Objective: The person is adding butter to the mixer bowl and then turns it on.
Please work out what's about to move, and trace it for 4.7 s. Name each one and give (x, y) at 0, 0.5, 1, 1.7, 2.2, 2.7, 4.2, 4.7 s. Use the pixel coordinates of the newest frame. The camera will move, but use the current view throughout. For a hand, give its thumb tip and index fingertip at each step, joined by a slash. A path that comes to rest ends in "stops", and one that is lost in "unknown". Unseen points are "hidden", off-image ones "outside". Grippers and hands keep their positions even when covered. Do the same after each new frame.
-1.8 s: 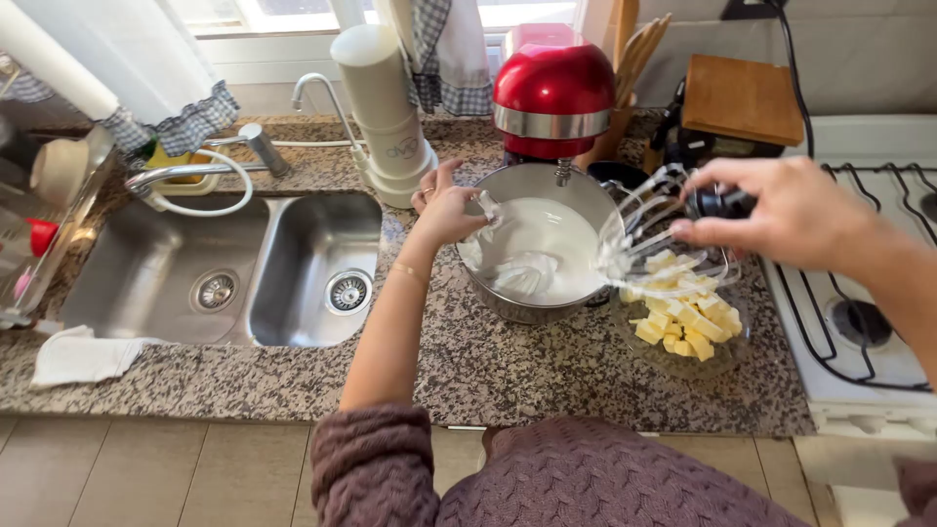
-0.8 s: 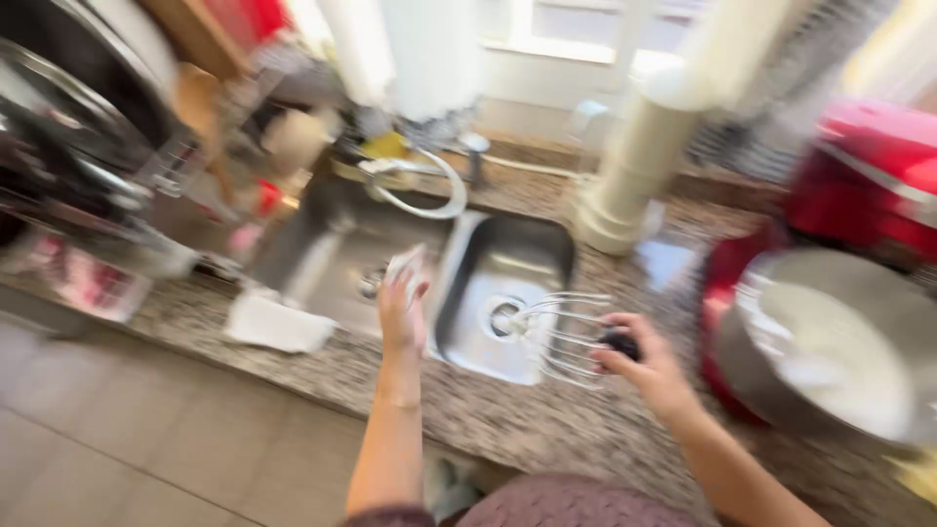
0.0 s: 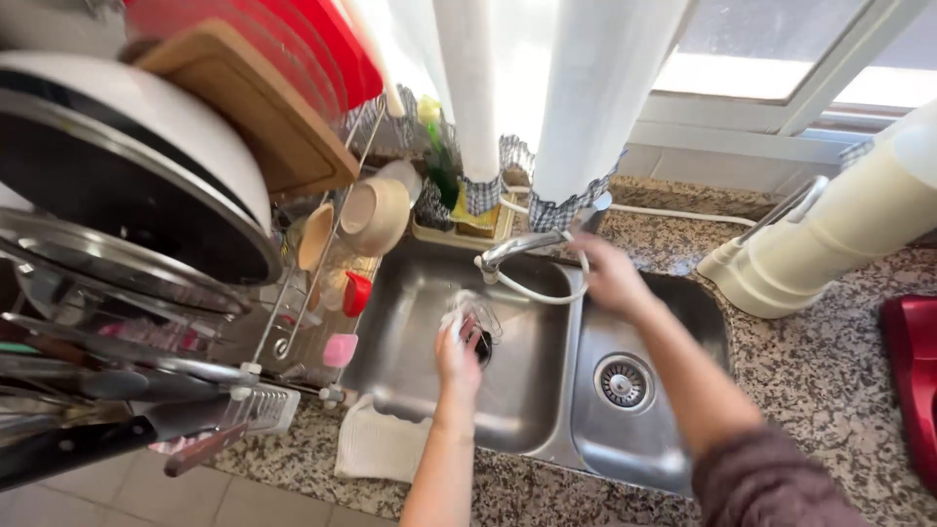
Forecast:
chrome swivel faucet with lever: (539, 240) (540, 246) (515, 229) stops
left hand: (455, 318)/(458, 309) (468, 298)/(471, 287) (495, 292)/(503, 303) (509, 287)/(508, 281) (492, 284)/(514, 296) (510, 278)/(518, 288) (486, 283)/(497, 290) (504, 296)/(492, 264)
right hand: (581, 270)/(569, 243) (499, 284)/(503, 264) (520, 334)/(516, 349) (504, 291)/(482, 303) (476, 292)/(470, 297) (498, 293)/(493, 293) (492, 265)/(490, 287) (492, 274)/(474, 284)

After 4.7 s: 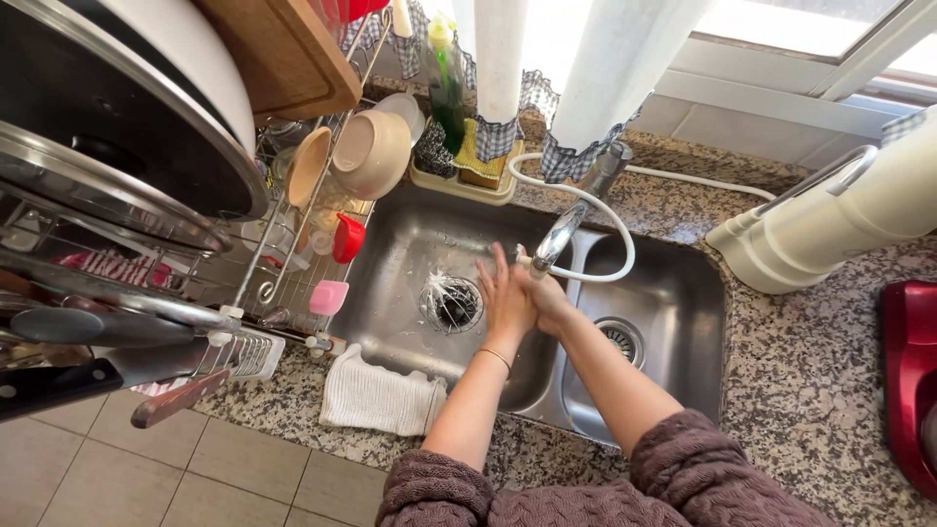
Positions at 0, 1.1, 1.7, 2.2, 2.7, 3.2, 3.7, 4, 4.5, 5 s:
pink silicone spatula head: (328, 297) (328, 297) (328, 297) (328, 297) (328, 297) (328, 298) (444, 331) (510, 377) (519, 371) (536, 347)
left hand: (533, 281)/(522, 248) (503, 296)/(503, 269) (523, 288)/(520, 256) (545, 245)/(550, 263) (487, 294)/(494, 292) (480, 333)/(445, 283) (466, 333)/(427, 296) (454, 338)/(437, 327) outside outside
right hand: (522, 258)/(503, 267) (520, 253)/(512, 267) (531, 272)/(526, 273) (658, 217)/(664, 225) (564, 221)/(570, 226) (387, 268)/(357, 253) (486, 295)/(480, 287) (529, 325)/(534, 322) (530, 339)/(534, 332) (555, 307)/(560, 301)

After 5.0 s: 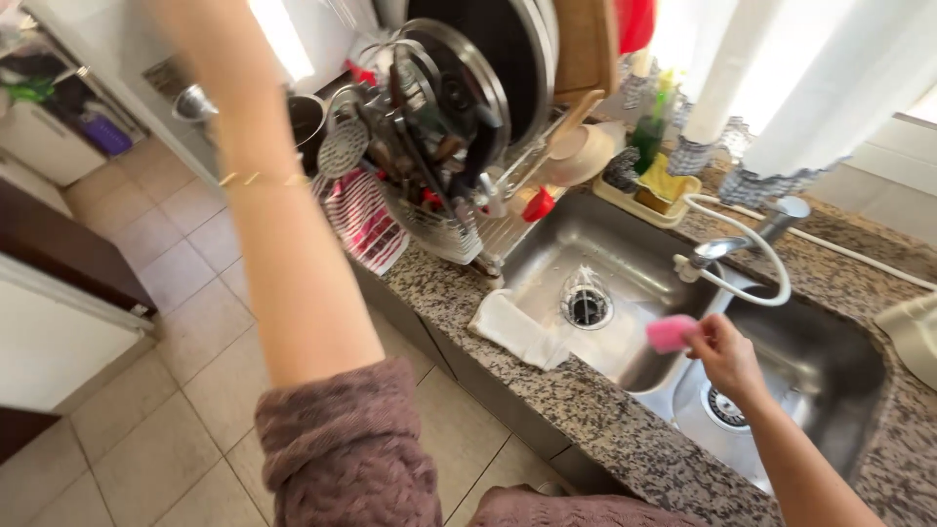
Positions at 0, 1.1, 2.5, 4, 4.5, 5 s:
pink silicone spatula head: (671, 334) outside outside outside outside outside
clear plastic spatula handle: hidden (751, 437) (784, 442) outside outside outside
left hand: outside (682, 410)/(680, 397) (760, 435)/(754, 434) outside outside outside
right hand: (684, 334)/(690, 333) outside outside outside outside outside

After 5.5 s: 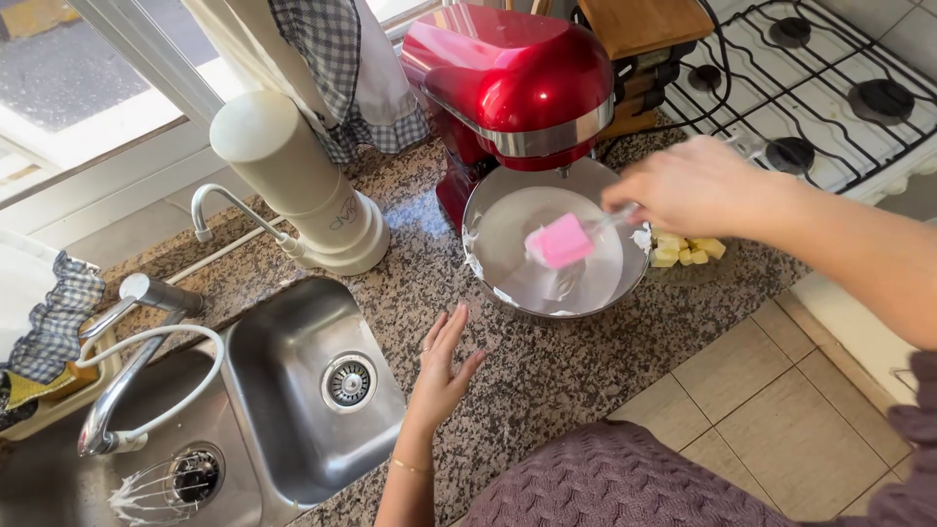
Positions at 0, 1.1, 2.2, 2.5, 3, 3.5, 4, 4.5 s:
pink silicone spatula head: (559, 242) (609, 185) (594, 218) (527, 233) (602, 244) (729, 206) (626, 207) (593, 244)
clear plastic spatula handle: (674, 187) (677, 181) (668, 236) (597, 236) (702, 245) (833, 195) (691, 138) (689, 255)
left hand: (485, 357)/(464, 307) (484, 357)/(471, 316) (487, 359)/(473, 316) (487, 364)/(474, 321) (478, 364)/(466, 321) (482, 366)/(471, 322) (493, 367)/(481, 322) (463, 378)/(446, 337)
right hand: (636, 217)/(617, 216) (687, 195)/(672, 193) (701, 252)/(652, 225) (628, 247)/(583, 219) (730, 254)/(664, 237) (898, 198)/(813, 197) (655, 181)/(651, 175) (692, 249)/(651, 243)

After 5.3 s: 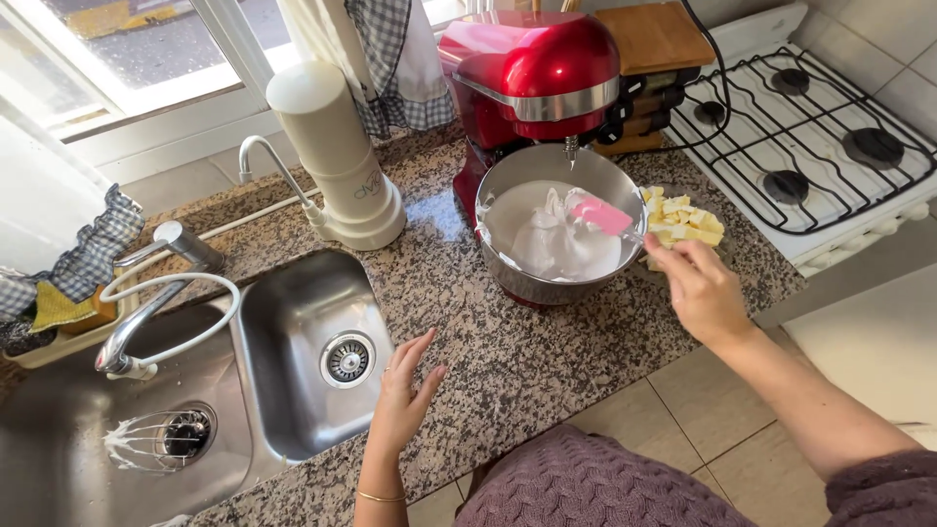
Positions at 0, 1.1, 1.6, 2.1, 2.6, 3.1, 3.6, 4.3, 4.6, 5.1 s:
pink silicone spatula head: (600, 214) (452, 338) stops
clear plastic spatula handle: (666, 249) (529, 374) stops
metal beater attachment with black disc: hidden (605, 136) (556, 176) (675, 52) (599, 212) (572, 200) (571, 197) (569, 190) (573, 190) (603, 167)
left hand: (446, 371)/(432, 330) (395, 378)/(402, 347) (540, 386)/(529, 364) (516, 339)/(498, 320) (612, 187)/(608, 143) (597, 141)/(592, 92) (588, 93)/(554, 29) (596, 96)/(563, 33) (598, 96)/(560, 35) (595, 224)/(584, 171)
right hand: (658, 268)/(641, 243) (677, 160)/(673, 151) (553, 154)/(543, 153) (697, 55)/(710, 54) (629, 214)/(629, 212) (597, 196)/(591, 189) (599, 175)/(599, 169) (590, 178)/(594, 175) (595, 178)/(600, 164) (594, 170)/(610, 147)

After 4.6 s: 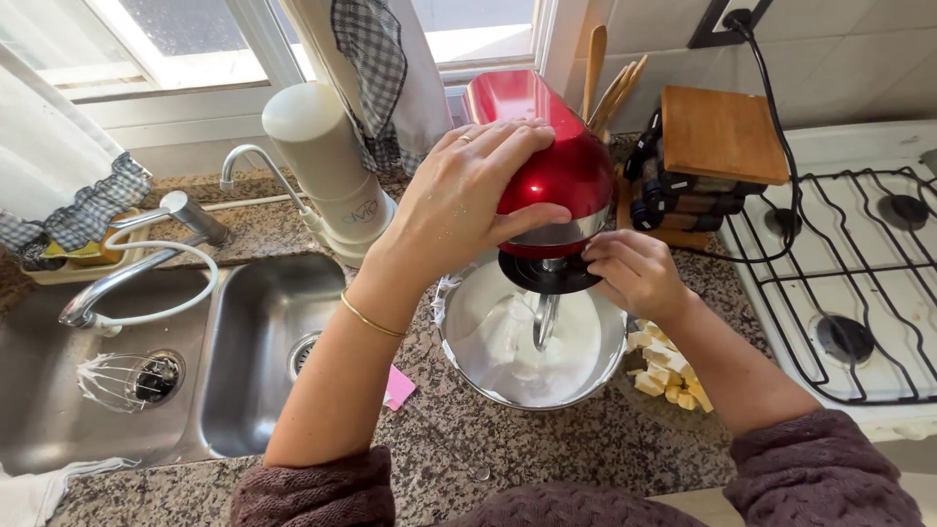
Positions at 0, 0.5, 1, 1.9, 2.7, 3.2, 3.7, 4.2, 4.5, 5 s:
metal beater attachment with black disc: (549, 290) (585, 283) (654, 279) (673, 273) (707, 254) (679, 257) (697, 270) (693, 293) stops
red stand mixer tilt head: (545, 161) (545, 161) (545, 161) (545, 161) (545, 161) (545, 161) (545, 161) (545, 161) (574, 145) (566, 180)
left hand: (570, 220)/(547, 138) (561, 334)/(560, 277) (604, 246)/(658, 197) (594, 227)/(648, 178) (590, 239)/(653, 213) (604, 218)/(642, 166) (585, 222)/(645, 192) (651, 258)/(643, 142) (624, 256)/(625, 113) (602, 304)/(594, 190)
right hand: (591, 276)/(597, 265) (590, 268)/(614, 251) (587, 256)/(590, 193) (578, 227)/(640, 138) (601, 211)/(677, 192) (587, 235)/(601, 169) (608, 271)/(631, 201) (606, 204)/(597, 199) (557, 210)/(542, 207) (579, 212)/(560, 192)

